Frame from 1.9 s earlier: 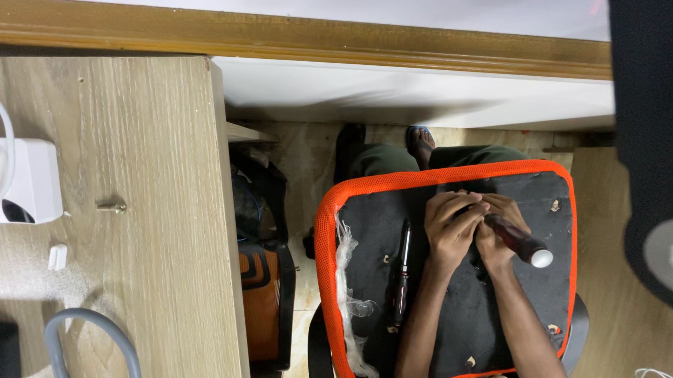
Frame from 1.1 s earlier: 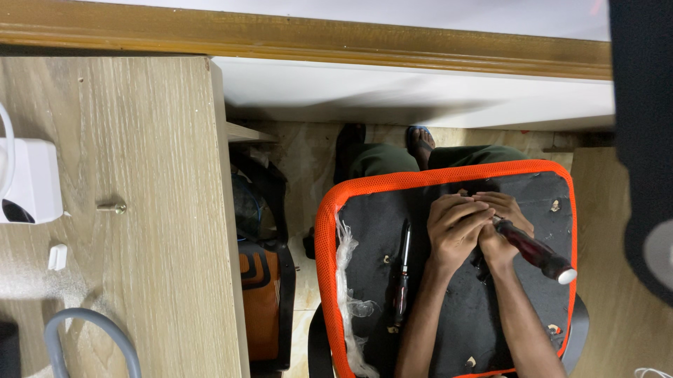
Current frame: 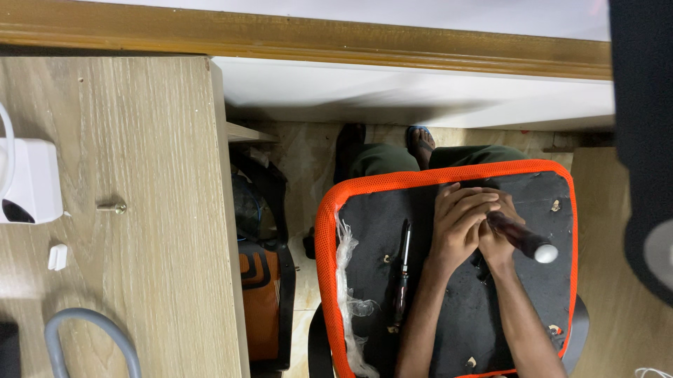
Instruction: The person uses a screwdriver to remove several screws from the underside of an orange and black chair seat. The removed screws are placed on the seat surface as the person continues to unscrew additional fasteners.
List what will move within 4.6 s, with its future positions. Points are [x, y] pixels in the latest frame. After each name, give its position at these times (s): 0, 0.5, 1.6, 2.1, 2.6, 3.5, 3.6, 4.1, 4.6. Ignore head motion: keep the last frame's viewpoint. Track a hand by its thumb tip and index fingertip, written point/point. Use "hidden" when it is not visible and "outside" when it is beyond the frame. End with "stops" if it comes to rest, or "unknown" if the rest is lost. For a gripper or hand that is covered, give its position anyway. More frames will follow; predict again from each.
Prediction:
large screwdriver with dark red handle and white end cap: [512, 231] [517, 238] [510, 240] [510, 246] [501, 240] [514, 247] [507, 244] [498, 237] [512, 240]
left hand: [489, 211]/[496, 204] [488, 213]/[493, 204] [488, 217]/[486, 212] [487, 219]/[498, 209] [480, 212]/[487, 210] [487, 216]/[496, 210] [484, 213]/[492, 208] [481, 210]/[482, 204] [490, 211]/[492, 204]

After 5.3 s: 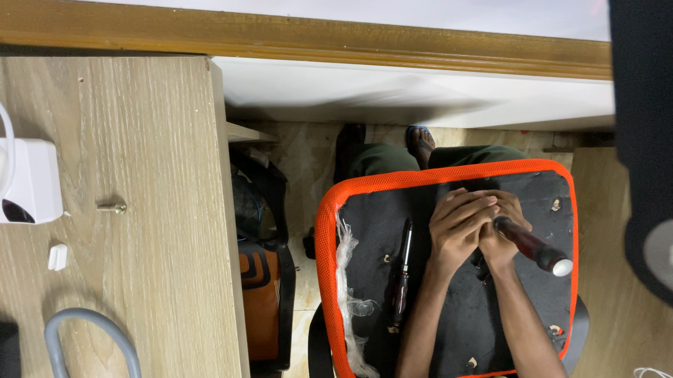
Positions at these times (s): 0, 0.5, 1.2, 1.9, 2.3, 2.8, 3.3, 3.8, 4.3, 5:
large screwdriver with dark red handle and white end cap: [523, 239] [524, 245] [522, 248] [521, 252] [523, 251] [519, 258] [567, 226] [526, 244] [522, 251] [519, 255]
left hand: [489, 212]/[495, 209] [494, 217]/[492, 209] [491, 218]/[498, 216] [493, 220]/[494, 216] [494, 221]/[503, 215] [492, 221]/[496, 220] [469, 207]/[477, 196] [479, 214]/[490, 209] [486, 220]/[498, 217] [489, 223]/[500, 216]
right hand: [482, 204]/[478, 206] [481, 207]/[479, 207] [478, 212]/[474, 204] [477, 205]/[483, 198] [475, 208]/[477, 205] [472, 213]/[471, 205] [502, 204]/[499, 205] [477, 206]/[478, 204] [468, 207]/[471, 214] [470, 215]/[470, 210]

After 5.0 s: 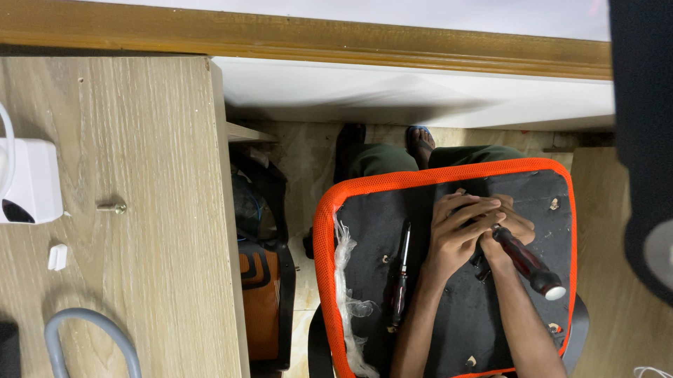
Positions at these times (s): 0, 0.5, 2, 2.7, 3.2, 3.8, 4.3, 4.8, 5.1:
large screwdriver with dark red handle and white end cap: [519, 255] [521, 249] [570, 207] [575, 196] [574, 193] [587, 196] [587, 209] [590, 205] [584, 211]
orange and black chair seat: [448, 273] [448, 273] [448, 273] [448, 273] [448, 273] [441, 274] [426, 272] [425, 269] [416, 268]
black screw: [461, 193] [461, 193] hidden hidden hidden [445, 267] stops
left hand: [490, 222]/[501, 216] [491, 218]/[499, 213] [471, 236]/[477, 220] [483, 263]/[483, 263] [481, 257]/[480, 259] [477, 183]/[446, 165] [447, 178]/[415, 166] [445, 180]/[426, 158] [497, 193]/[498, 176]
right hand: [470, 215]/[471, 210] [475, 202]/[473, 201] [505, 199]/[503, 197] [513, 195]/[511, 193] [510, 197]/[510, 195] [529, 192]/[527, 191] [534, 190]/[534, 188] [536, 186]/[540, 183] [533, 192]/[531, 192]

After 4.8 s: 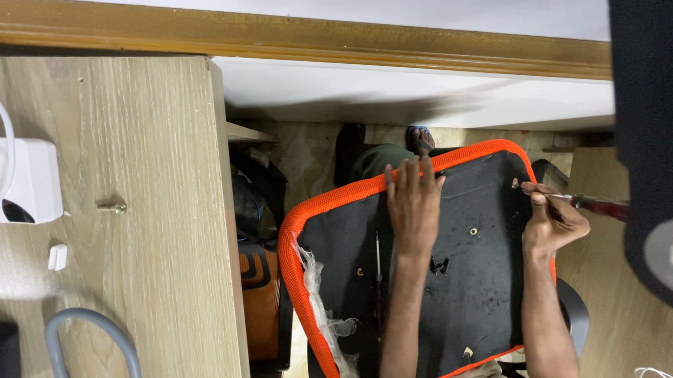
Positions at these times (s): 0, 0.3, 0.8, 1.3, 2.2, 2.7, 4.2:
large screwdriver with dark red handle and white end cap: [588, 204] [582, 210] [588, 214] [580, 217] [575, 216] [560, 213] [539, 218]
black screw: [515, 184] [515, 184] [515, 184] [504, 181] [504, 180] [497, 180] [483, 176]
left hand: [444, 180]/[425, 159] [496, 193]/[496, 176] [576, 230]/[584, 196] [570, 220]/[569, 200] [566, 229]/[567, 193] [543, 212]/[542, 195] [520, 209]/[531, 190]
right hand: [535, 186]/[538, 183] [531, 191]/[529, 191] [545, 211]/[523, 193] [530, 203]/[515, 184] [553, 201]/[526, 189] [529, 201]/[517, 189] [503, 188]/[498, 181]

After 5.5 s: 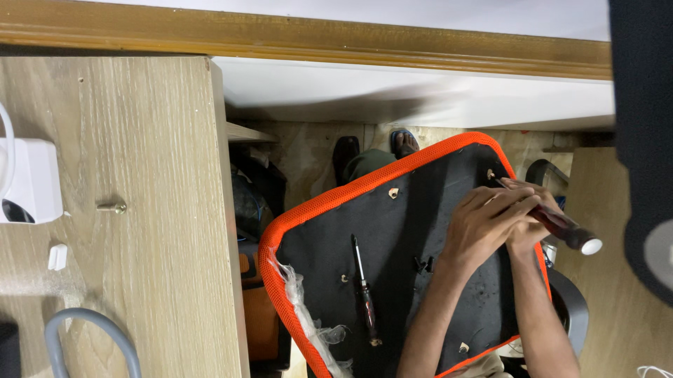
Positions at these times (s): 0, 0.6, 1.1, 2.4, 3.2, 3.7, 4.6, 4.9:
large screwdriver with dark red handle and white end cap: [547, 217] [554, 213] [550, 217] [553, 214] [554, 214] [565, 221] [563, 218] [555, 221]
left hand: [522, 217]/[534, 197] [540, 208]/[535, 195] [539, 218]/[547, 193] [541, 212]/[544, 195] [542, 208]/[531, 194] [548, 214]/[562, 196] [554, 231]/[547, 200] [550, 226]/[549, 202]
right hand: [508, 198]/[516, 190] [513, 197]/[514, 186] [514, 199]/[512, 184] [525, 196]/[507, 182] [524, 199]/[503, 181] [542, 195]/[515, 186] [526, 199]/[512, 194] [515, 200]/[508, 192]

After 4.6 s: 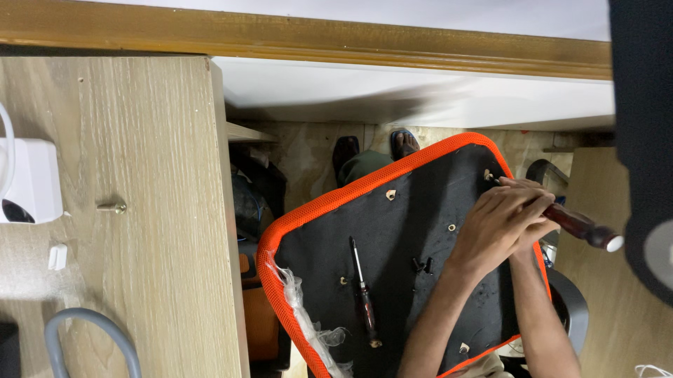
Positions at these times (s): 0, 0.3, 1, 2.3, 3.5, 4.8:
large screwdriver with dark red handle and white end cap: [562, 217] [554, 220] [536, 230] [552, 220] [522, 227] [526, 226]
left hand: [552, 230]/[545, 199] [548, 225]/[547, 202] [519, 224]/[533, 208] [552, 221]/[540, 203] [507, 217]/[520, 200] [511, 215]/[512, 200]
right hand: [524, 198]/[510, 193] [513, 200]/[506, 192] [509, 200]/[510, 193] [534, 206]/[516, 187] [491, 197]/[493, 190] [494, 195]/[494, 189]

